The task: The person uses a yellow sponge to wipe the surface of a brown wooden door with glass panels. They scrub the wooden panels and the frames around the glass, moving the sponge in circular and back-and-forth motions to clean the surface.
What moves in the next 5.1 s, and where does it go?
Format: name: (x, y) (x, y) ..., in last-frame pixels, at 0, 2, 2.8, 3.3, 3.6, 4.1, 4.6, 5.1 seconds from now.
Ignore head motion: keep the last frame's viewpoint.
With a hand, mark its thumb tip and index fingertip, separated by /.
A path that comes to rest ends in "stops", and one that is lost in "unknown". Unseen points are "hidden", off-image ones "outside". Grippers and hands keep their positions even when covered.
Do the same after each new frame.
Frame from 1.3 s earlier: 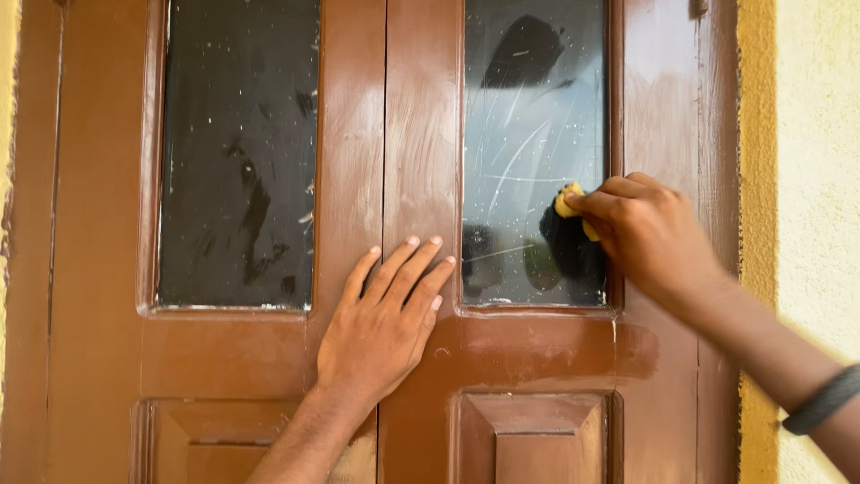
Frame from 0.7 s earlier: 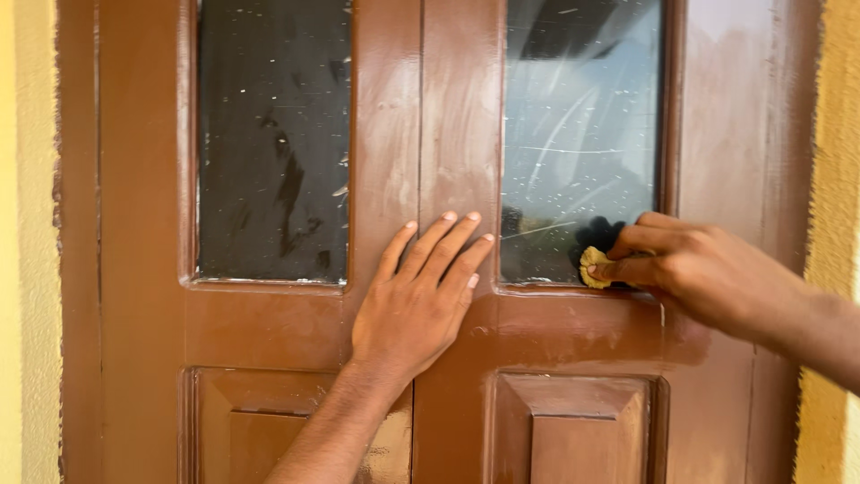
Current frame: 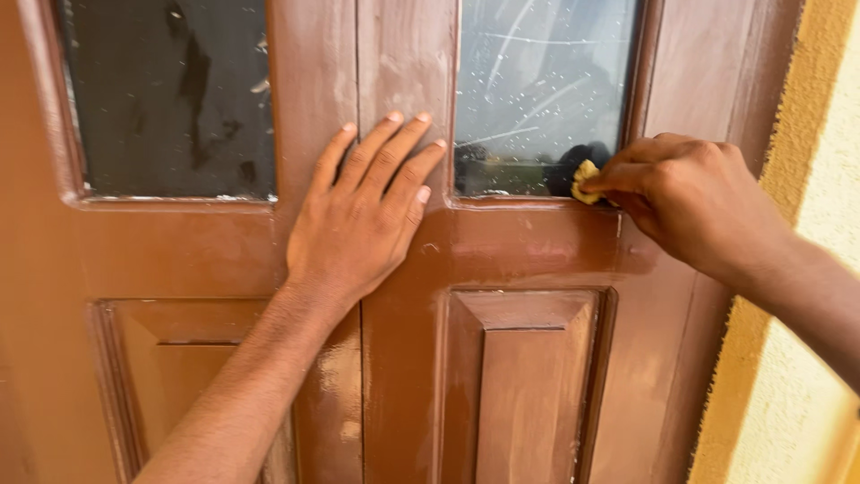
yellow sponge: (586, 181) outside (629, 361) (615, 358) (628, 238) (638, 204) (669, 265) (640, 300)
left hand: (419, 195)/(434, 144) (483, 275)/(454, 231) (585, 339)/(587, 285) (592, 246)/(576, 193) stops
right hand: (618, 196)/(599, 183) outside (651, 389)/(636, 363) (639, 362)/(622, 363) (648, 266)/(624, 257) (671, 198)/(644, 193) (727, 277)/(678, 261) (688, 320)/(653, 308)

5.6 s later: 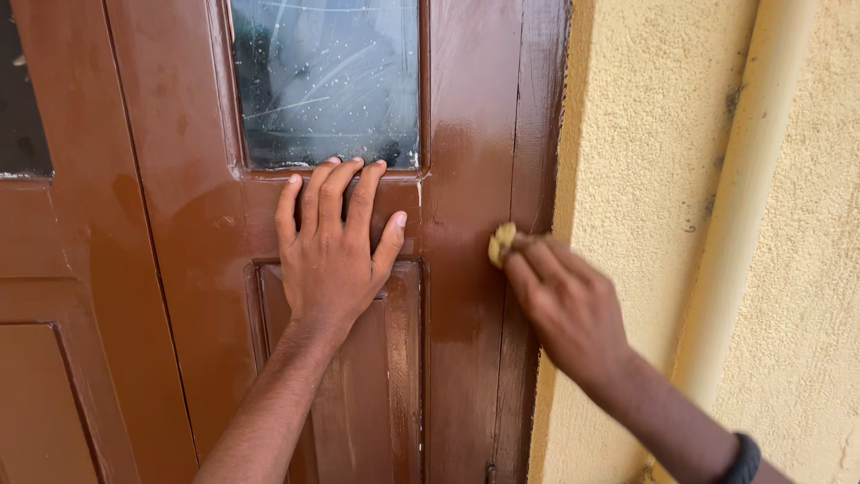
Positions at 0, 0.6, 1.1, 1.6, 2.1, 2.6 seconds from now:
yellow sponge: (503, 245) (469, 264) (452, 274) (443, 324) (422, 313) (419, 315)
left hand: (398, 214)/(375, 164) (397, 211)/(375, 164) (399, 209)/(374, 163) (394, 211)/(364, 172) (399, 212)/(367, 172) (405, 212)/(373, 201)
right hand: (536, 265)/(519, 249) (499, 289)/(487, 286) (465, 315)/(458, 305) (467, 372)/(449, 361) (424, 354)/(417, 337) (414, 349)/(419, 347)

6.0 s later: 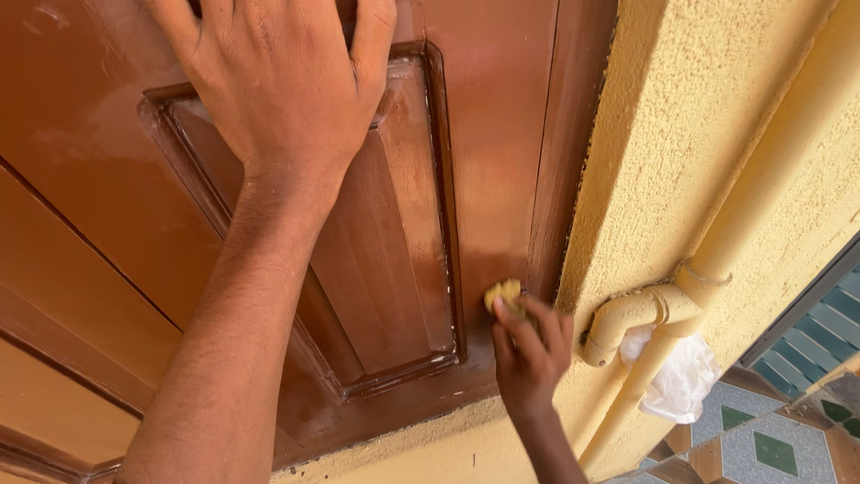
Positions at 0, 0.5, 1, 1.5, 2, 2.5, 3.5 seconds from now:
yellow sponge: (503, 294) (527, 216) (522, 112) (483, 105) outside (398, 104) (242, 107)
right hand: (499, 318)/(500, 309) (528, 257)/(527, 242) (528, 165)/(526, 146) (491, 161)/(483, 142) outside (425, 136)/(408, 109) (256, 150)/(238, 109)

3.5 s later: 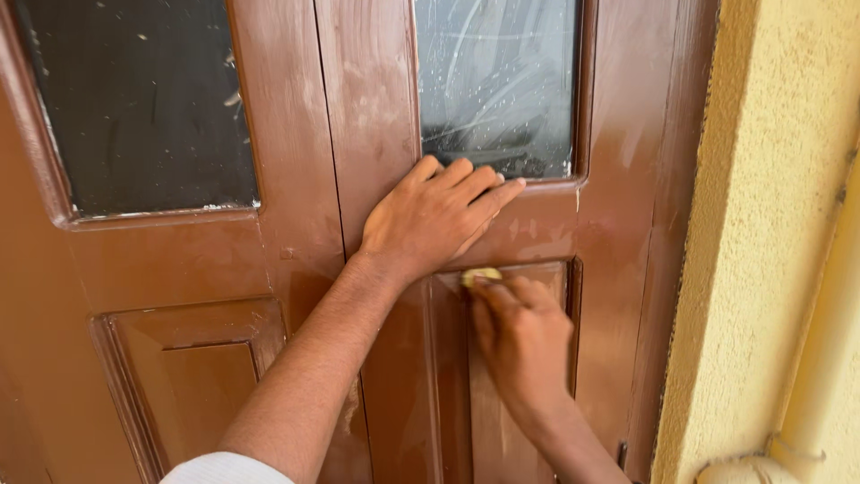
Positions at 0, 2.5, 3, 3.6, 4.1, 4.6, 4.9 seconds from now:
yellow sponge: (481, 278) (456, 425) (489, 314) (511, 279) (507, 430) outside (615, 293)
right hand: (482, 302)/(479, 279) (454, 447)/(460, 448) (499, 344)/(496, 333) (522, 320)/(517, 307) (510, 450)/(515, 448) outside (618, 326)/(614, 310)

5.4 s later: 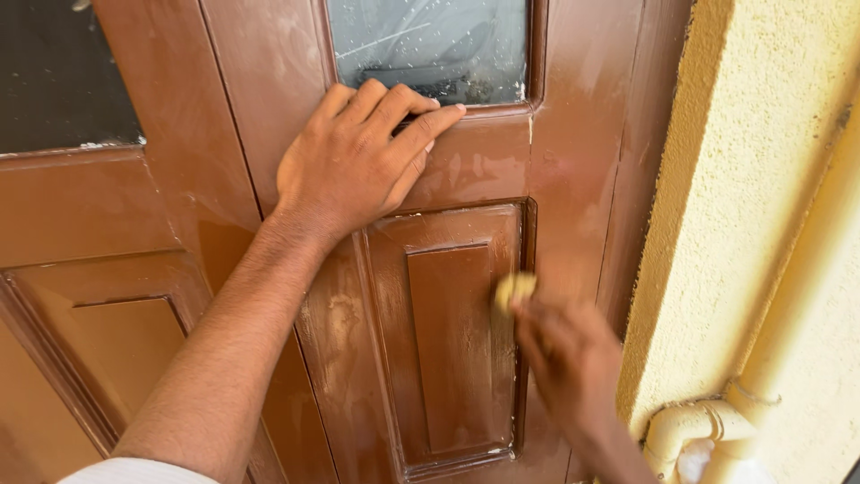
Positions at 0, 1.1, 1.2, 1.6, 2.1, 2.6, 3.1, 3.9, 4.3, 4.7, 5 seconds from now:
yellow sponge: (515, 290) (396, 225) (445, 217) (529, 161) (563, 144) (502, 71) outside outside outside outside outside
left hand: (424, 143)/(455, 102) (332, 72)/(365, 45) (328, 80)/(365, 63) (329, 100)/(355, 84) (320, 89)/(348, 75) (356, 125)/(378, 87) (394, 143)/(385, 111) (392, 150)/(380, 111) (383, 135)/(369, 113) (373, 127)/(361, 108) (380, 129)/(366, 108)
right hand: (527, 324)/(523, 307) (427, 250)/(401, 225) (465, 237)/(454, 211) (526, 177)/(533, 153) (564, 148)/(573, 130) (503, 93)/(501, 73) outside outside outside outside outside

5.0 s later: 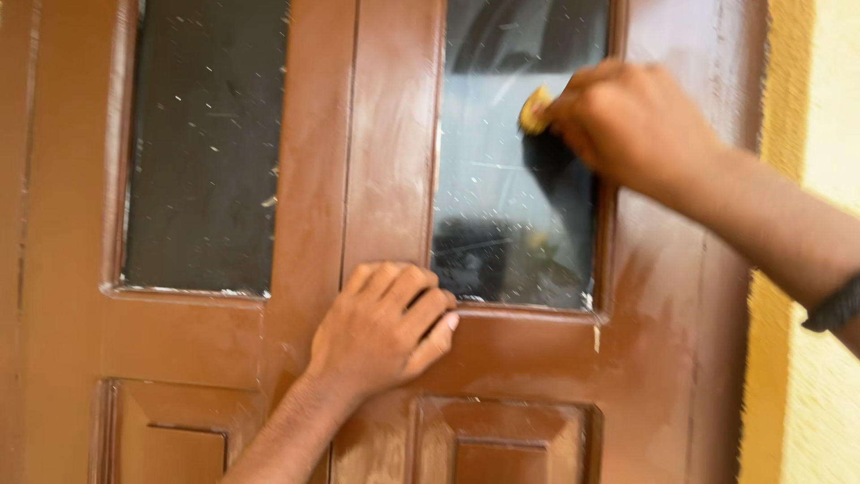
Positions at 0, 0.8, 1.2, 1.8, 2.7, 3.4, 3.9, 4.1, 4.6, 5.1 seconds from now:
yellow sponge: (535, 112) (607, 244) (647, 269) (630, 334) (548, 234) (551, 226) (562, 87) (589, 91) (590, 225) (589, 69)
left hand: (452, 317)/(443, 298) (553, 290)/(525, 289) (564, 298)/(534, 289) (584, 313)/(547, 287) (539, 218)/(532, 209) (546, 247)/(555, 213) (560, 119)/(563, 89) (593, 120)/(602, 91) (580, 237)/(592, 220) (590, 56)/(573, 58)
right hand: (566, 125)/(551, 119) (641, 247)/(619, 242) (711, 276)/(679, 260) (655, 363)/(659, 343) (608, 172)/(615, 155) (608, 173)/(616, 161) (676, 141)/(672, 130) (676, 140)/(672, 130) (662, 146)/(660, 136) (660, 149)/(656, 140)

